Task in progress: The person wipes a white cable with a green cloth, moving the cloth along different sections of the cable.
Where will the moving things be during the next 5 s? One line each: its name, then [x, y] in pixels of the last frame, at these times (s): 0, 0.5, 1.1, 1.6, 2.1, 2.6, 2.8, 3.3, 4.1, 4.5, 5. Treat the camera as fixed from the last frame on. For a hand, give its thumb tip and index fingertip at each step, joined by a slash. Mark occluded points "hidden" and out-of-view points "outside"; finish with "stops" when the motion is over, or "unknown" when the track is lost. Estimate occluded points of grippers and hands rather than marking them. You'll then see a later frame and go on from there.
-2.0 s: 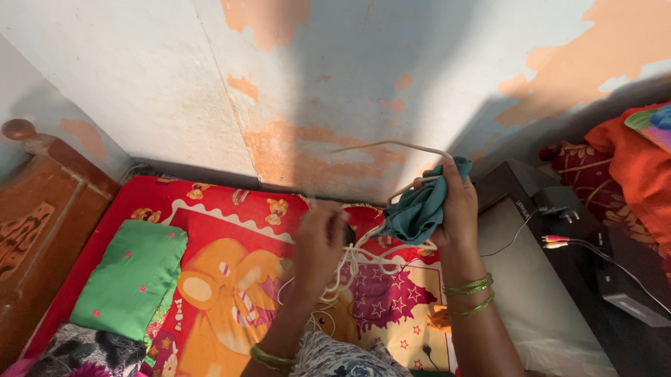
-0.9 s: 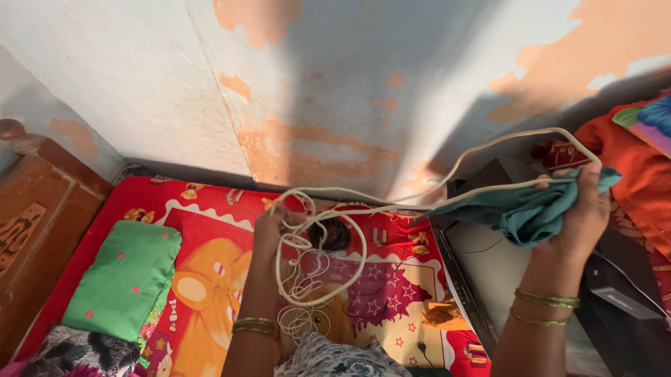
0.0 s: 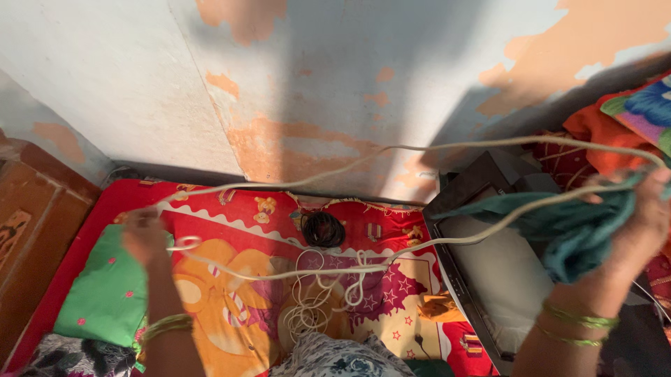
white cable: [388, 260] [409, 208] [393, 222] [401, 236] [416, 257] [393, 258] [402, 238] [360, 287] [407, 216] [400, 219] [401, 219]
dark green cloth: [571, 225] [491, 178] [513, 189] [513, 206] [480, 231] [442, 259] [432, 247] [409, 214] [403, 241] stops
left hand: [150, 211]/[150, 206] [376, 253]/[379, 249] [375, 221]/[380, 224] [357, 266]/[355, 263] [339, 214]/[339, 210] [402, 215]/[400, 220] [401, 212]/[399, 221] [400, 210]/[398, 212] [404, 209]/[401, 211] [391, 204]/[390, 205] [393, 208]/[395, 210]
right hand: [664, 184]/[628, 189] [579, 121]/[546, 131] [583, 122]/[559, 134] [599, 132]/[575, 138] [487, 186]/[480, 179] [427, 233]/[421, 225] [444, 203]/[434, 200] [414, 220]/[411, 189] [394, 233]/[407, 210] [401, 232]/[416, 207] [391, 233]/[408, 210]

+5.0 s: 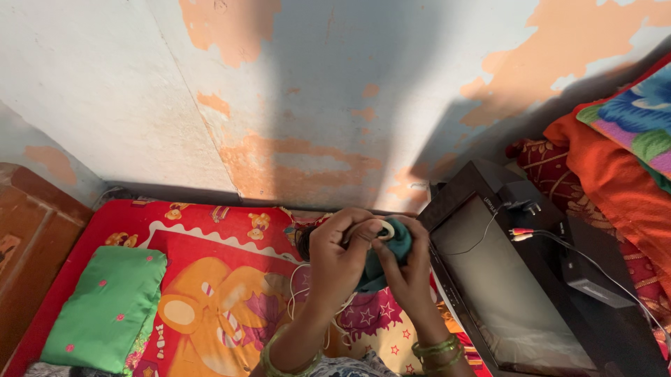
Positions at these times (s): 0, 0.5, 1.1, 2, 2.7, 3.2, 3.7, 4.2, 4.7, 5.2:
white cable: [386, 232] [359, 234] [371, 241] [370, 237] [365, 252] [368, 246] [362, 236] [344, 214] [343, 242] [353, 222]
dark green cloth: [388, 251] [371, 257] [385, 251] [371, 265] [384, 250] [382, 245] [382, 236] [350, 265] [369, 254] [361, 249]
left hand: [376, 222]/[379, 224] [350, 229]/[354, 235] [382, 246]/[370, 256] [362, 237]/[366, 256] [354, 241]/[362, 268] [371, 259]/[364, 277] [359, 248]/[362, 247] [329, 221]/[342, 235] [341, 251]/[348, 267] [346, 232]/[356, 245]
right hand: [378, 246]/[394, 222] [374, 240]/[376, 225] [388, 242]/[387, 224] [366, 247]/[371, 227] [394, 238]/[386, 220] [385, 243]/[375, 220] [391, 227]/[377, 207] [357, 237]/[354, 220] [383, 224]/[364, 205] [368, 231]/[361, 211]

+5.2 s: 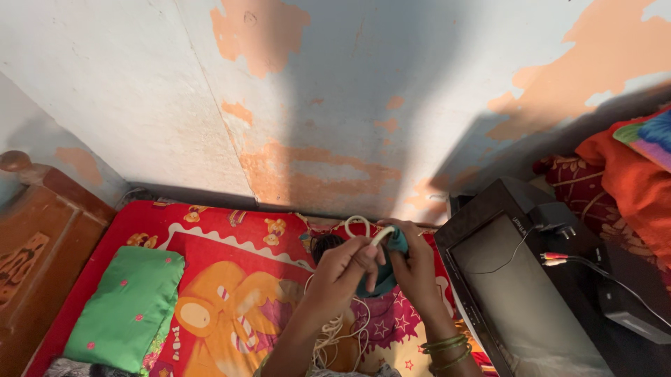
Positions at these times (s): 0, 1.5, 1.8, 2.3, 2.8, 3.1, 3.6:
white cable: [377, 237] [385, 246] [393, 255] [395, 256] [381, 245] [390, 223] [398, 246]
dark green cloth: [384, 264] [390, 272] [407, 263] [409, 264] [396, 269] [402, 260] [412, 285]
left hand: [372, 248]/[380, 261] [381, 254]/[389, 265] [396, 257]/[397, 273] [392, 256]/[394, 272] [357, 255]/[371, 270] [389, 271]/[390, 287] [382, 255]/[393, 262]
right hand: [392, 246]/[385, 225] [394, 253]/[393, 232] [408, 255]/[407, 231] [405, 260]/[409, 230] [407, 253]/[403, 233] [402, 263]/[388, 244] [417, 245]/[414, 234]

